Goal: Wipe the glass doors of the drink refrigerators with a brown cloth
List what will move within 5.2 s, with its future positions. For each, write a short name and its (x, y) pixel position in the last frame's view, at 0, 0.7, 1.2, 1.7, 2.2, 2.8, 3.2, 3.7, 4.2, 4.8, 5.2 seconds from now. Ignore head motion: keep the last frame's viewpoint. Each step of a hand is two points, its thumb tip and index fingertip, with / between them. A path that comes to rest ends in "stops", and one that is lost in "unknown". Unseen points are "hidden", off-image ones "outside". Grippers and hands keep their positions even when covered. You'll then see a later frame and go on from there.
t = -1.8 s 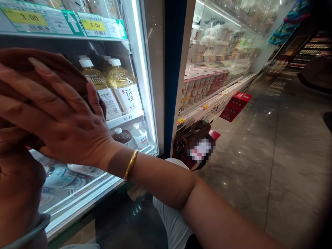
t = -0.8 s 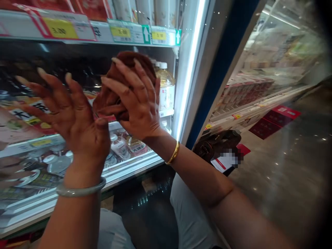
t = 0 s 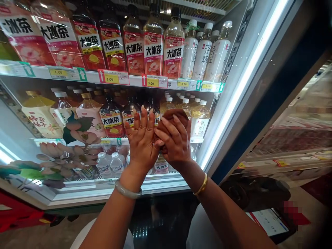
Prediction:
brown cloth: (174, 127) (190, 132) (195, 129) (207, 127) (206, 127) (175, 122) (147, 128) (145, 121) (108, 111) (79, 129) (72, 114)
left hand: (164, 143)/(151, 112) (172, 142)/(160, 113) (177, 133)/(169, 110) (180, 131)/(180, 111) (177, 132)/(179, 112) (134, 131)/(126, 109) (117, 132)/(104, 111) (104, 130)/(90, 107) (80, 128)/(58, 101) (39, 130)/(16, 102) (50, 131)/(24, 102)
right hand: (159, 142)/(156, 130) (176, 142)/(178, 130) (184, 139)/(194, 125) (197, 136)/(198, 129) (194, 137)/(197, 128) (160, 131)/(163, 123) (130, 140)/(130, 133) (129, 133)/(127, 123) (99, 134)/(81, 122) (73, 145)/(49, 142) (66, 133)/(35, 123)

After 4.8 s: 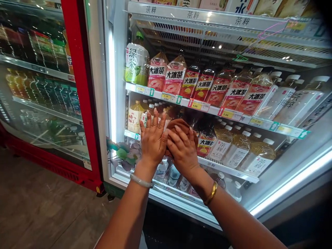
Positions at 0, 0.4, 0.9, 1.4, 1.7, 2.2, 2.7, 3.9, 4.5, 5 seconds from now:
brown cloth: (180, 136) (184, 126) (187, 129) (200, 138) (222, 141) (229, 145) (243, 153) (303, 136) outside outside
left hand: (166, 131)/(164, 113) (162, 131)/(164, 113) (169, 132)/(169, 115) (180, 136)/(182, 120) (186, 139)/(189, 122) (197, 143)/(204, 127) (208, 144)/(215, 127) (266, 140)/(295, 119) (295, 129)/outside (298, 116)/outside
right hand: (172, 145)/(164, 139) (173, 137)/(167, 126) (175, 140)/(170, 132) (189, 148)/(184, 139) (206, 150)/(205, 141) (215, 153)/(215, 145) (224, 158)/(227, 151) (285, 148)/(288, 132) (318, 147)/(319, 130) (317, 130)/(322, 114)

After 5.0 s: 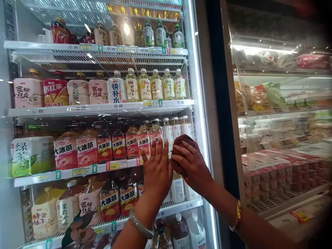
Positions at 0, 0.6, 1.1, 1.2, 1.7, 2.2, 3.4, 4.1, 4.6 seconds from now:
brown cloth: (183, 152) (171, 153) (158, 147) (160, 145) (147, 146) (130, 148) (113, 140) (83, 136) (73, 137)
left hand: (168, 160)/(167, 142) (151, 160)/(149, 141) (141, 157)/(140, 138) (139, 157)/(137, 138) (128, 158)/(125, 139) (113, 159)/(111, 138) (93, 160)/(87, 140) (80, 168)/(68, 146) (92, 180)/(56, 152)
right hand: (182, 164)/(173, 157) (167, 164)/(159, 157) (147, 169)/(144, 150) (153, 163)/(149, 149) (143, 163)/(133, 162) (127, 166)/(116, 163) (104, 156)/(99, 150) (71, 155)/(62, 140) (63, 152)/(54, 139)

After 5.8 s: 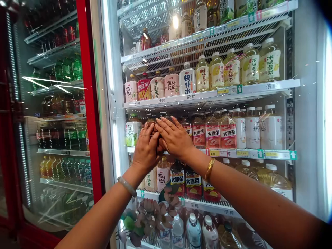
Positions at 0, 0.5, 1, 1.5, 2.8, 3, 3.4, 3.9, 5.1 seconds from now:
brown cloth: (157, 136) (152, 138) (149, 140) (149, 142) (155, 140) (168, 151) (175, 158) (179, 166) (181, 181)
left hand: (160, 146)/(161, 130) (155, 147)/(158, 136) (152, 148)/(154, 138) (153, 150)/(153, 137) (163, 145)/(161, 132) (173, 158)/(178, 148) (183, 163)/(184, 155) (186, 174)/(190, 166) (195, 190)/(195, 185)
right hand: (160, 138)/(154, 125) (158, 140)/(153, 126) (158, 141)/(153, 129) (158, 141)/(152, 129) (175, 141)/(169, 129) (182, 147)/(176, 135) (188, 157)/(181, 141) (193, 162)/(187, 147) (221, 190)/(215, 176)

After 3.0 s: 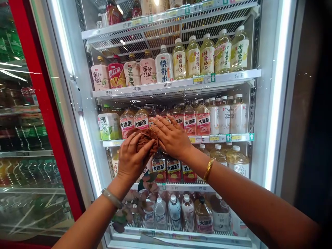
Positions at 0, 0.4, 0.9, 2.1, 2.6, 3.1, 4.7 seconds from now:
brown cloth: (142, 143) (150, 149) (154, 156) (156, 170) (182, 170) (214, 173) (225, 168)
left hand: (149, 149)/(152, 139) (158, 153)/(159, 146) (162, 163)/(164, 155) (170, 176)/(170, 172) (193, 176)/(193, 171) (223, 181)/(224, 178) (241, 187)/(243, 184)
right hand: (157, 138)/(150, 126) (163, 147)/(156, 132) (168, 151)/(161, 137) (194, 173)/(188, 162) (208, 172)/(202, 161) (225, 174)/(219, 161) (244, 172)/(236, 155)

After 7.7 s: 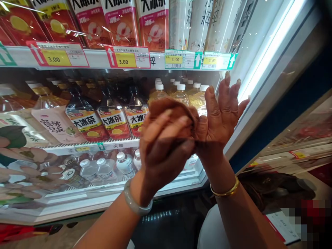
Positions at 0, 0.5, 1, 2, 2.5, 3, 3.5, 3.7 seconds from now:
brown cloth: (171, 121) (172, 121) (172, 125) (166, 116) (171, 123) (161, 120) (166, 123) (162, 120)
left hand: (189, 143)/(190, 142) (187, 145)/(187, 145) (190, 146)/(191, 146) (189, 142)/(189, 136) (187, 141)/(189, 143) (179, 138)/(184, 140) stops
right hand: (204, 120)/(208, 87) (203, 119)/(206, 87) (203, 120)/(207, 88) (201, 121)/(208, 88) (200, 116)/(212, 86) (203, 117)/(225, 81) (203, 115)/(228, 79) (205, 116)/(228, 81)

